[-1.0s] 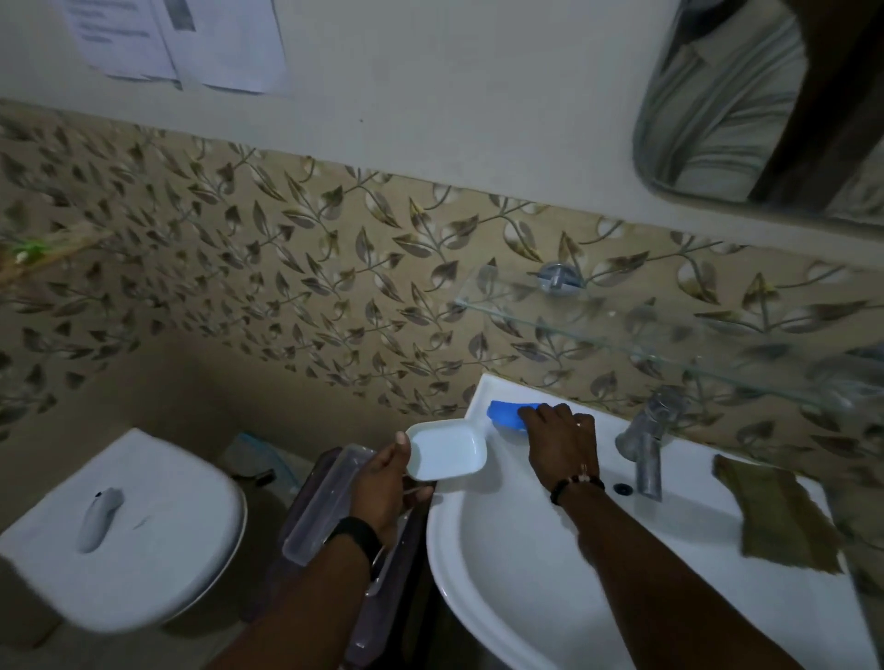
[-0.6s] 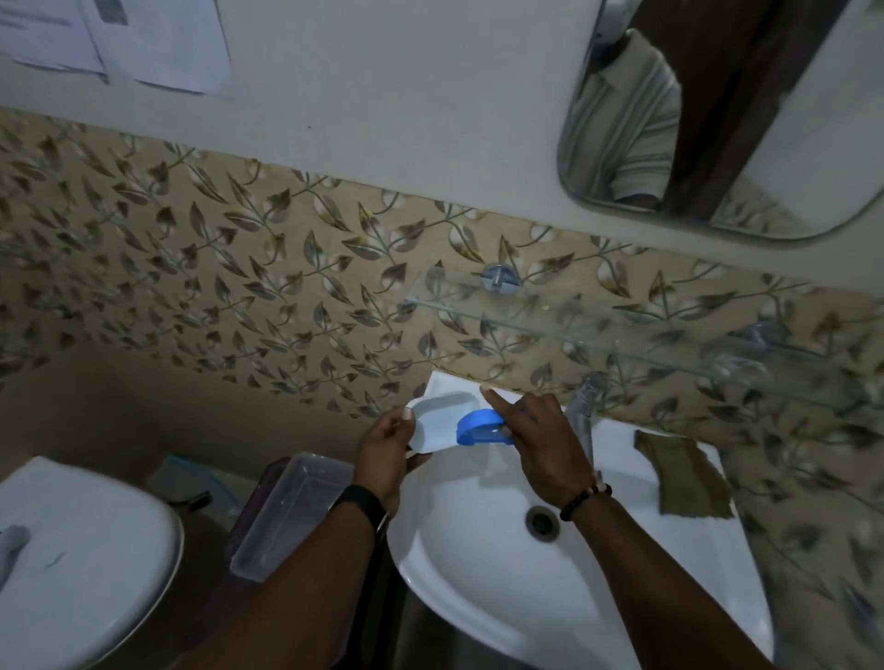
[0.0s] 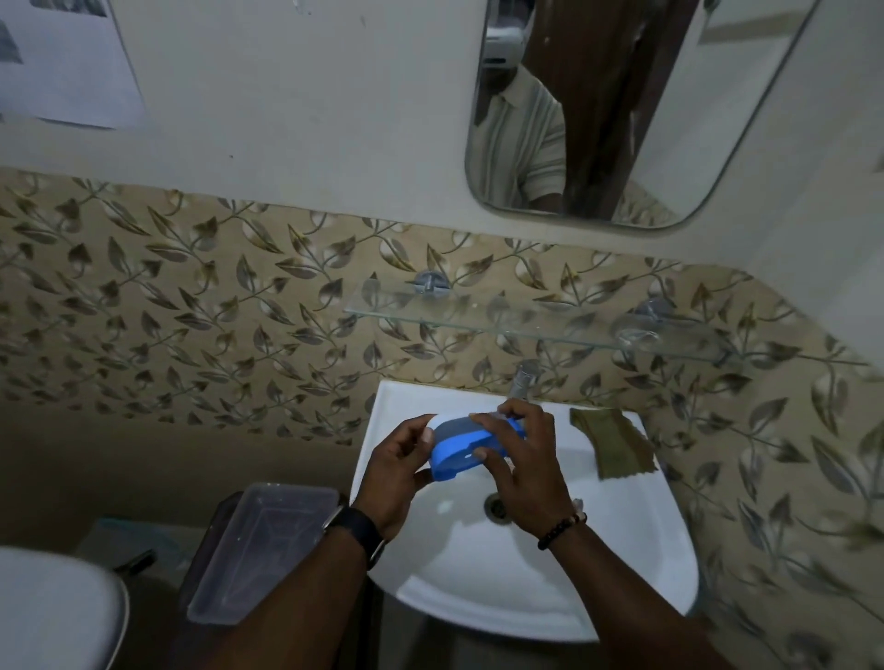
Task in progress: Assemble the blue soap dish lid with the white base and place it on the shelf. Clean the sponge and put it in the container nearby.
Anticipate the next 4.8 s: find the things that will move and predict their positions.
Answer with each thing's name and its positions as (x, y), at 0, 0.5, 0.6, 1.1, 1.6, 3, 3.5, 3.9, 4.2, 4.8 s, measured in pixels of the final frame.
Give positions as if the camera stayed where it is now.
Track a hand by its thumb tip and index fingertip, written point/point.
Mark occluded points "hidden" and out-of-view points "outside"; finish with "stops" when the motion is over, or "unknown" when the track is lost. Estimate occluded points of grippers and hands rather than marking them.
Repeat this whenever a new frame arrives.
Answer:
white soap dish half: (459, 426) (480, 422) (481, 418) (485, 420) (499, 414) (546, 303) stops
blue soap dish half: (471, 449) (484, 453) (485, 449) (485, 444) (497, 439) (540, 328) stops
left hand: (431, 433)/(440, 419) (439, 427)/(450, 416) (456, 433)/(454, 408) (457, 436)/(452, 401) (466, 430)/(464, 394) (532, 317)/(517, 277) (597, 425)/(602, 387) (617, 434)/(626, 409) (608, 458)/(616, 421) (601, 438)/(618, 430)
right hand: (482, 444)/(477, 417) (491, 442)/(502, 402) (493, 440)/(505, 397) (499, 452)/(513, 402) (515, 446)/(532, 406) (552, 327)/(568, 290) (592, 407)/(615, 369) (630, 424)/(647, 384) (633, 453)/(632, 409) (646, 460)/(631, 443)

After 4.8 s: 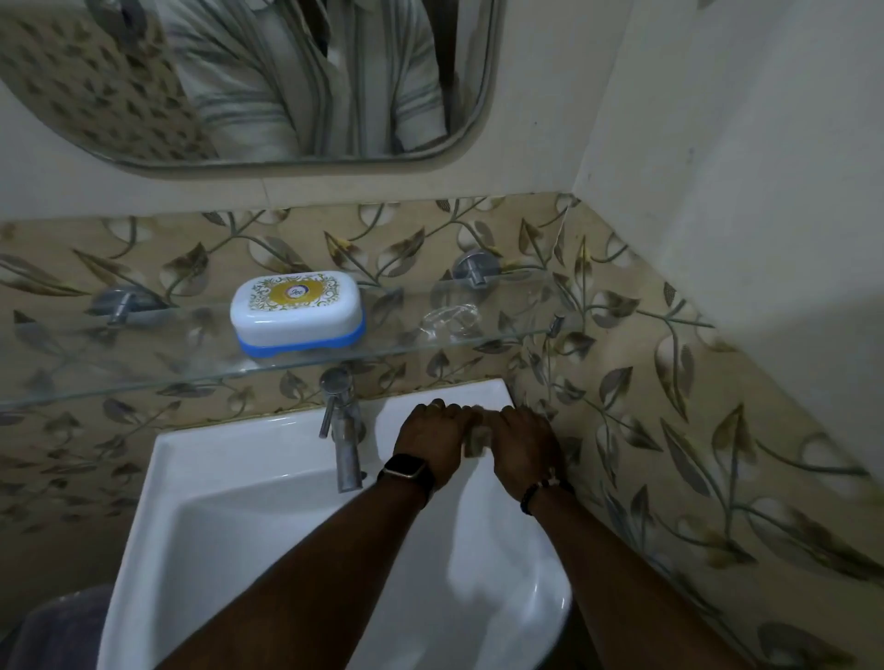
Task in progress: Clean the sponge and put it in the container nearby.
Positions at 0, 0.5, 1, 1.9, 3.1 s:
olive green sponge pad: (478, 435) (432, 441) (127, 557) outside (19, 655)
left hand: (450, 437)/(471, 419) (396, 429)/(406, 426) (80, 554)/(83, 552) outside outside/(28, 661)
right hand: (508, 445)/(489, 429) (455, 437)/(465, 444) (155, 505)/(180, 494) outside outside/(47, 656)

